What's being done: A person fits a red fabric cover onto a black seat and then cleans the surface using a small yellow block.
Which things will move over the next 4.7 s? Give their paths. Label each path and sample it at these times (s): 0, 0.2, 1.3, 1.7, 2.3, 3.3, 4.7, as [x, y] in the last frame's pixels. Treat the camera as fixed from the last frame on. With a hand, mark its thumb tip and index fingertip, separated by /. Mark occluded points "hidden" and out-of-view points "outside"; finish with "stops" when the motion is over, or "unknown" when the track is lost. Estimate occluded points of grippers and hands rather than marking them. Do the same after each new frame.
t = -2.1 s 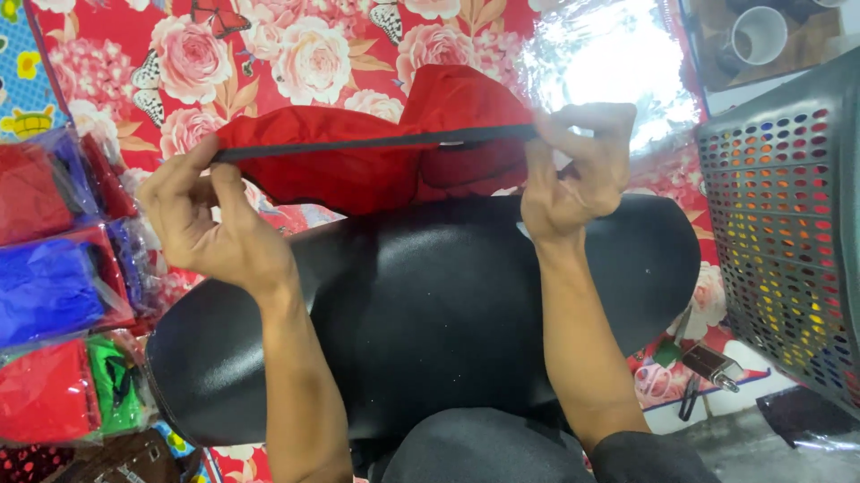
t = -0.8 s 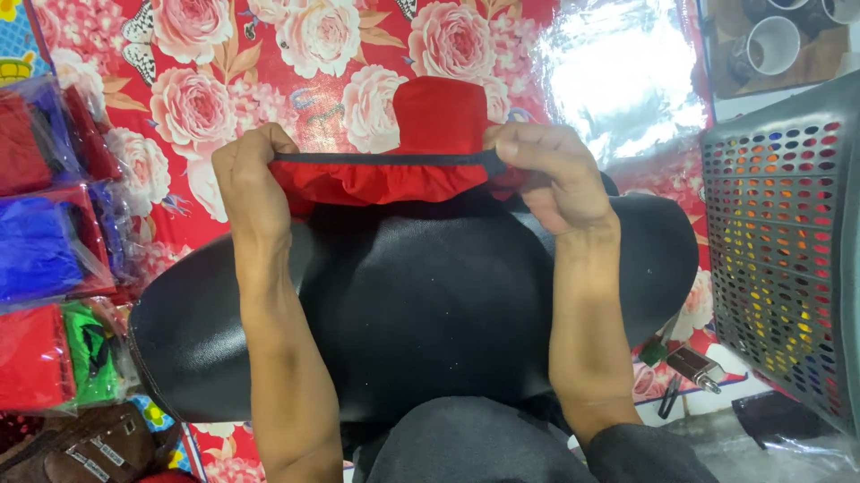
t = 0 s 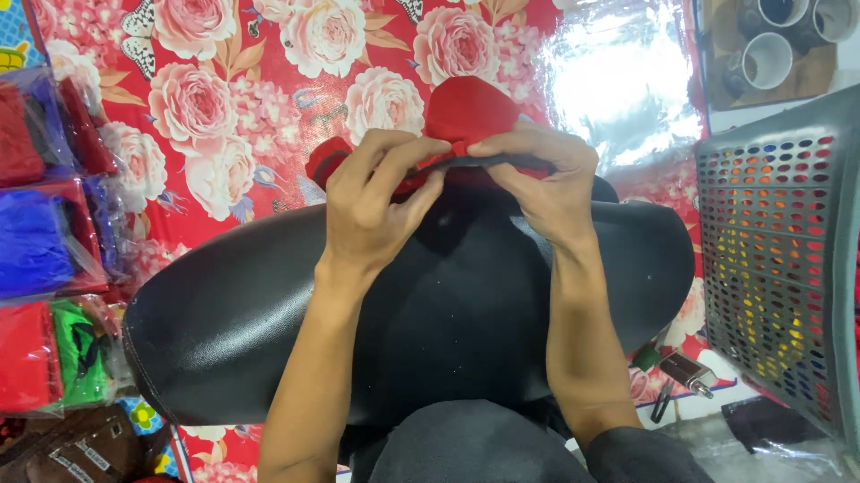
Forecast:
red fabric cover with black elastic trim: [450, 134] [436, 135] [462, 141] [460, 138] [441, 148] [457, 139] [419, 144]
left hand: [439, 153]/[447, 134] [421, 156]/[441, 147] [440, 179]/[441, 170] [446, 179]/[439, 159] [396, 141]/[402, 134] [435, 160]/[448, 146] [424, 157]/[432, 194]
right hand: [479, 153]/[479, 147] [477, 155]/[477, 152] [461, 170]/[457, 164] [460, 176]/[461, 158] [477, 150]/[482, 140] [468, 161]/[463, 150] [456, 179]/[448, 175]

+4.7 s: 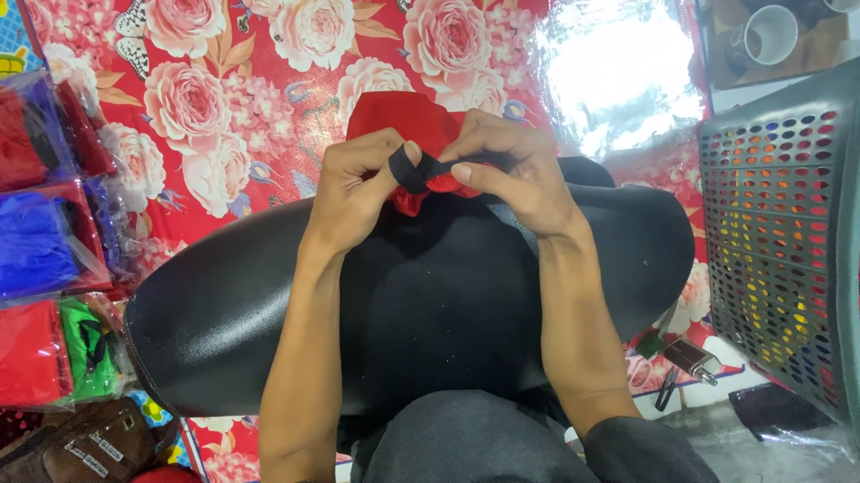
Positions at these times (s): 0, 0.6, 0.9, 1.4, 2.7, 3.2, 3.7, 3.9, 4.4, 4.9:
red fabric cover with black elastic trim: [414, 134] [405, 129] [444, 132] [447, 133] [445, 129] [425, 129] [450, 116] [443, 118] [436, 155] [445, 149]
left hand: [419, 147]/[428, 185] [439, 172]/[433, 167] [434, 184]/[435, 141] [390, 137]/[383, 144] [440, 155]/[380, 126] [336, 121]/[349, 125] [322, 128]/[322, 125] [310, 125]/[313, 117] [372, 168]/[379, 175] [345, 132]/[350, 172]
right hand: [453, 168]/[444, 165] [446, 172]/[445, 151] [474, 146]/[478, 132] [486, 129]/[499, 117] [490, 132]/[508, 129] [500, 108]/[496, 114] [594, 77]/[608, 105] [591, 78]/[611, 108] [487, 170]/[485, 172] [535, 116]/[525, 125]

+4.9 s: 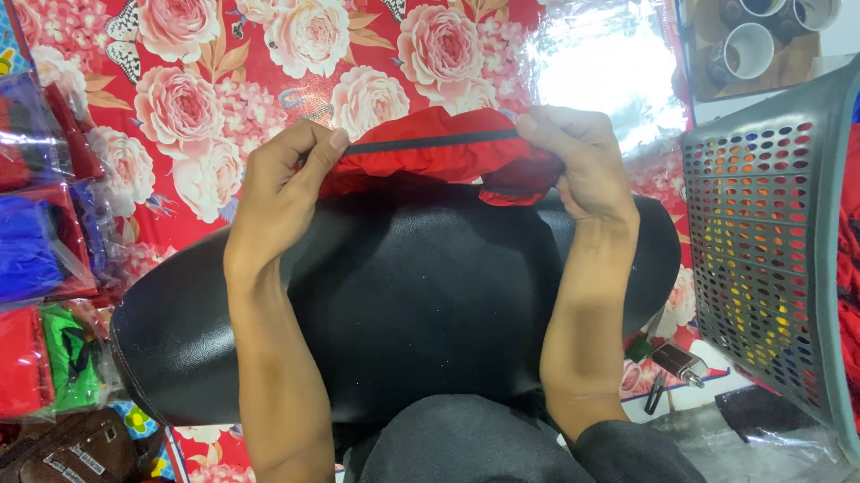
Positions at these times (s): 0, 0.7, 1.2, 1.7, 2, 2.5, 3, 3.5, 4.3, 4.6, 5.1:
red fabric cover with black elastic trim: [441, 152] [431, 137] [434, 143] [418, 137] [409, 127] [437, 128] [425, 143] [430, 159] [420, 138] [448, 140] [424, 143]
left hand: [342, 134]/[346, 174] [329, 124]/[344, 138] [429, 152]/[419, 152] [382, 140]/[392, 150] [330, 141]/[344, 145] [306, 145]/[325, 151] [380, 164]/[379, 142] [348, 147]/[362, 168] [347, 141]/[353, 142] [437, 180]/[418, 163] [376, 161]/[391, 165]
right hand: [530, 120]/[519, 130] [525, 106]/[516, 101] [479, 130]/[491, 137] [459, 132]/[453, 131] [480, 118]/[468, 124] [601, 79]/[596, 105] [512, 144]/[514, 122] [528, 125]/[527, 132] [499, 141]/[494, 126] [533, 136]/[526, 155] [455, 142]/[460, 154]

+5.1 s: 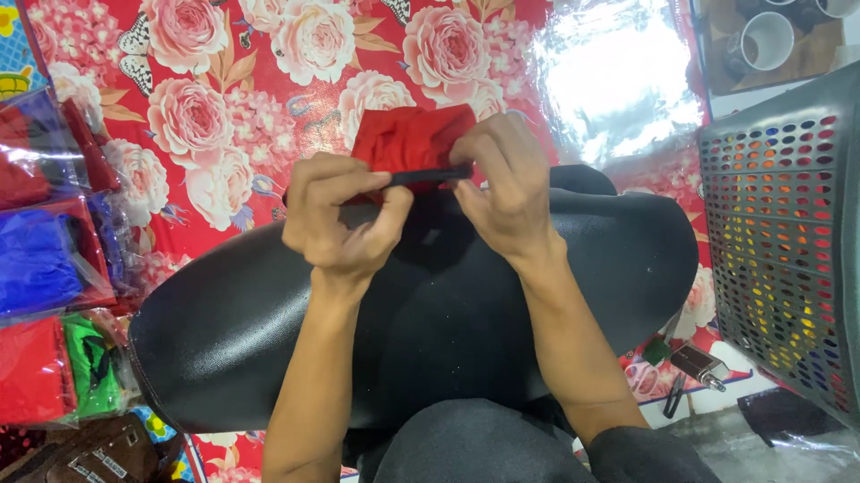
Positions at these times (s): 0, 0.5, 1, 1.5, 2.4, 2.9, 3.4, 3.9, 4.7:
red fabric cover with black elastic trim: [417, 148] [424, 135] [431, 129] [439, 160] [420, 138] [439, 147] [404, 136] [444, 125] [427, 142]
left hand: [370, 167]/[384, 170] [311, 157]/[325, 161] [355, 146]/[344, 145] [377, 162]/[388, 176] [342, 137]/[373, 138] [444, 189]/[412, 181] [377, 165]/[378, 174] [322, 147]/[351, 142] [354, 140]/[347, 124]
right hand: [447, 145]/[453, 157] [520, 118]/[510, 135] [515, 119]/[526, 123] [505, 132]/[503, 167] [468, 139]/[457, 123] [514, 154]/[494, 192] [422, 156]/[445, 155] [574, 127]/[569, 121] [510, 133]/[506, 101]

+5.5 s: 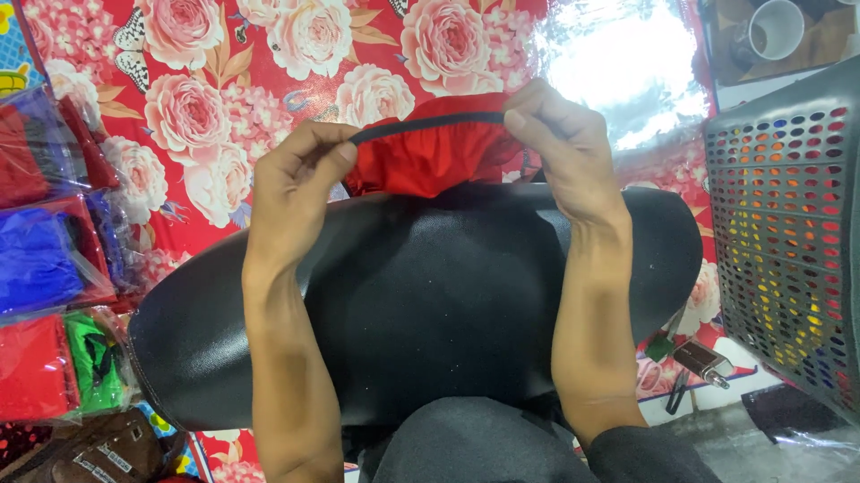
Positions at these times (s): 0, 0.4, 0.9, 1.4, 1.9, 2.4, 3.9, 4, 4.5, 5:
red fabric cover with black elastic trim: [437, 145] [430, 137] [448, 138] [410, 140] [432, 132] [450, 130] [430, 135] [431, 131] [465, 132] [450, 133]
left hand: [339, 146]/[351, 142] [369, 153]/[373, 130] [445, 184]/[412, 146] [385, 159]/[388, 169] [349, 158]/[337, 175] [341, 155]/[338, 165] [368, 139]/[372, 135] [345, 143]/[359, 148] [409, 171]/[416, 156] [460, 178]/[426, 120]
right hand: [516, 119]/[506, 129] [472, 144]/[478, 128] [521, 139]/[510, 162] [445, 141]/[449, 145] [540, 125]/[542, 124] [561, 106]/[575, 109] [491, 133]/[490, 118] [526, 140]/[530, 141] [533, 155]/[545, 165] [503, 154]/[507, 160]

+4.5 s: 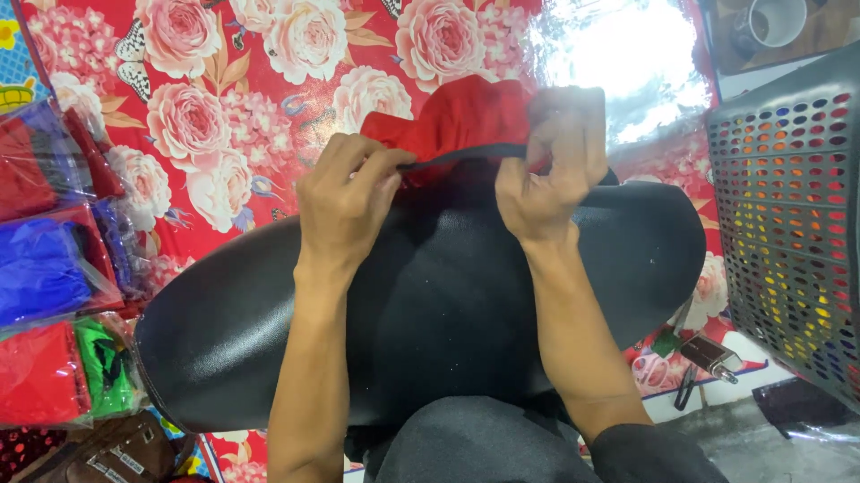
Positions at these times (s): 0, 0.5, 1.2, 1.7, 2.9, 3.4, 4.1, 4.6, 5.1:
red fabric cover with black elastic trim: [454, 130] [440, 132] [404, 134] [405, 127] [434, 152] [421, 146] [394, 132] [405, 140] [419, 145]
left hand: [400, 171]/[407, 156] [452, 176]/[415, 120] [340, 142]/[340, 146] [307, 143]/[302, 141] [359, 163]/[362, 162] [360, 157]/[369, 142] [303, 146]/[324, 143] [313, 144]/[327, 142] [297, 139]/[333, 132]
right hand: [524, 151]/[535, 161] [493, 151]/[497, 157] [427, 181]/[434, 151] [481, 120]/[471, 122] [481, 158]/[472, 166] [484, 151]/[471, 126] [483, 137]/[475, 136] [453, 155]/[465, 143] [471, 148]/[474, 152]

